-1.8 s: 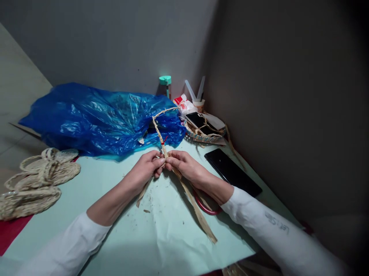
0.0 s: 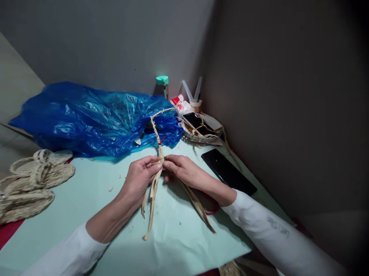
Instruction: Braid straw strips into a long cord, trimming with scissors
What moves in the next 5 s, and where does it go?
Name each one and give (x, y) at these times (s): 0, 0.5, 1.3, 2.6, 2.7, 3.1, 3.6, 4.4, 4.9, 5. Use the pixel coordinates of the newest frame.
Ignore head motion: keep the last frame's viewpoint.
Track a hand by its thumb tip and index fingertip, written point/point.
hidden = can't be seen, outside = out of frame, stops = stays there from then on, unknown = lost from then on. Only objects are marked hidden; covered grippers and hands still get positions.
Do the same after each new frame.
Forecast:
left hand: (169, 165)/(164, 161) (160, 167)/(159, 162) (167, 175)/(171, 178) (164, 169)/(165, 171) (164, 170)/(165, 171) (163, 166)/(163, 168) (165, 167)/(164, 165) (167, 169)/(165, 168) stops
right hand: (164, 161)/(165, 171) (162, 165)/(172, 175) (162, 163)/(164, 175) (168, 180)/(167, 180) (169, 183)/(166, 181) (163, 180)/(166, 183) (165, 168)/(164, 175) (169, 169)/(167, 176) (167, 169)/(168, 175) (162, 170)/(169, 178)

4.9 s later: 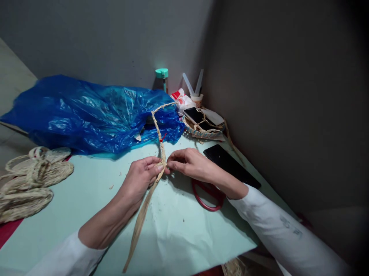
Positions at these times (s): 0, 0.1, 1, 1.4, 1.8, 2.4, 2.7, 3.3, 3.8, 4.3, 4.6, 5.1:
left hand: (170, 166)/(167, 166) (170, 166)/(166, 165) (165, 175)/(169, 175) (158, 159)/(159, 169) (171, 164)/(173, 167) (168, 168)/(165, 182) (168, 166)/(171, 169) (167, 167)/(170, 167) (168, 169)/(165, 163) (163, 173)/(162, 181) (162, 175)/(163, 186) (162, 192)/(170, 178)
right hand: (169, 165)/(170, 172) (164, 167)/(172, 175) (167, 166)/(170, 178) (165, 162)/(167, 175) (167, 168)/(167, 180) (173, 172)/(176, 177) (175, 182)/(170, 178) (169, 162)/(172, 171) (164, 167)/(164, 173) (168, 169)/(170, 176) (168, 171)/(168, 177) (166, 171)/(171, 180)

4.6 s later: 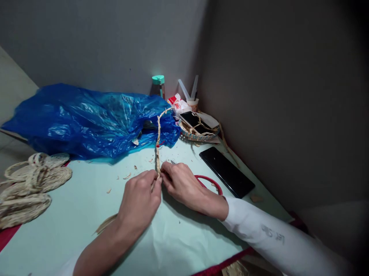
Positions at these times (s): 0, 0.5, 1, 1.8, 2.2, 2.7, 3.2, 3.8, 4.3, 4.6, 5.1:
red-handled scissors: (204, 183) (204, 183) (204, 183) (204, 183) (204, 183) (204, 183) (204, 183) (204, 183) (204, 183) (192, 190) (186, 193)
left hand: (159, 178)/(159, 189) (158, 195)/(167, 181) (151, 165)/(154, 167) (166, 171)/(167, 173) (165, 172)/(168, 175) (163, 174)/(165, 178) (164, 173)/(167, 173) (165, 173)/(165, 176) (164, 176)/(164, 174) (163, 174)/(164, 174) (159, 174)/(162, 171)
right hand: (164, 174)/(165, 179) (162, 174)/(166, 182) (162, 169)/(164, 178) (169, 173)/(169, 171) (168, 175)/(169, 176) (163, 183)/(162, 183) (168, 179)/(162, 179) (169, 164)/(174, 158) (209, 147)/(205, 145) (198, 192)/(200, 190) (203, 201)/(195, 176)

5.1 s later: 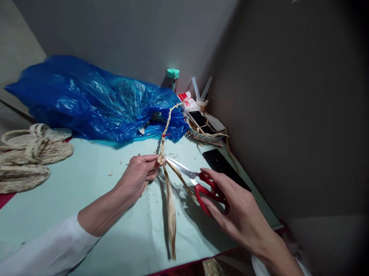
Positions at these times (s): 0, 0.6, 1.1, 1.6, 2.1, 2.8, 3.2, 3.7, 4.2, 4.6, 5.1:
red-handled scissors: (202, 184) (198, 186) (198, 185) (189, 175) (185, 181) (199, 167) (212, 173) stops
left hand: (166, 164)/(169, 163) (172, 164)/(172, 163) (170, 164)/(170, 164) (175, 164)/(172, 167) (175, 167)/(173, 165) (172, 166)/(172, 163) (171, 165)/(172, 166) (168, 167)/(168, 173) (168, 164)/(166, 177) (170, 165)/(171, 164) (170, 170)/(171, 166)
right hand: (207, 196)/(204, 171) (202, 203)/(197, 175) (200, 204)/(196, 176) (185, 182)/(183, 167) (193, 184)/(184, 175) (197, 166)/(194, 164) (169, 162)/(169, 170) (172, 167)/(172, 172) (170, 177)/(168, 178) (170, 161)/(167, 162) (164, 162)/(162, 172)

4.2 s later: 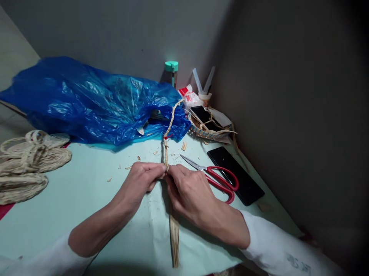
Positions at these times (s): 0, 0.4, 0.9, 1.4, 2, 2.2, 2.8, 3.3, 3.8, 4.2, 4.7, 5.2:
left hand: (168, 167)/(166, 182) (170, 169)/(172, 167) (170, 175)/(172, 170) (165, 170)/(160, 186) (172, 185)/(167, 195) (167, 165)/(166, 172) (172, 172)/(168, 188) (170, 171)/(170, 177) (168, 175)/(166, 181) (176, 186)/(173, 199) (165, 168)/(162, 167) (171, 174)/(165, 184)
right hand: (171, 182)/(169, 183) (170, 165)/(166, 165) (164, 166)/(163, 176) (169, 168)/(177, 184) (168, 174)/(171, 185) (170, 172)/(164, 188) (179, 178)/(180, 189) (175, 170)/(176, 177) (168, 171)/(177, 186) (168, 172)/(167, 185) (168, 173)/(170, 191) (179, 185)/(176, 187)

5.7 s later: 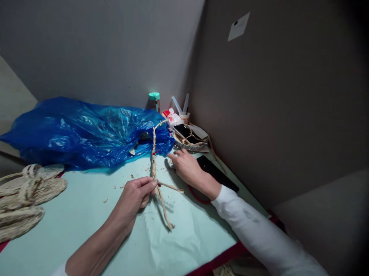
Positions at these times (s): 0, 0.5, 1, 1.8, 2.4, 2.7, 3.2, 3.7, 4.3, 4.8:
loose straw strip: (216, 157) (216, 157) (210, 144) (200, 154) (176, 161) (166, 187) (165, 192) (182, 227) (202, 228) (176, 237)
left hand: (161, 180)/(156, 190) (157, 178)/(150, 186) (158, 176)/(155, 183) (157, 177)/(155, 185) (161, 181)/(160, 188) (160, 183)/(163, 183) (162, 184)/(159, 187) (161, 184)/(157, 188) (164, 187)/(162, 191) (162, 189)/(162, 194)
right hand: (176, 162)/(171, 161) (202, 183)/(194, 188) (214, 141)/(211, 138) (195, 144)/(193, 150) (170, 162)/(170, 171) (163, 187)/(167, 203) (167, 191)/(169, 207) (196, 202)/(192, 209) (168, 190)/(170, 198) (165, 202)/(162, 195)

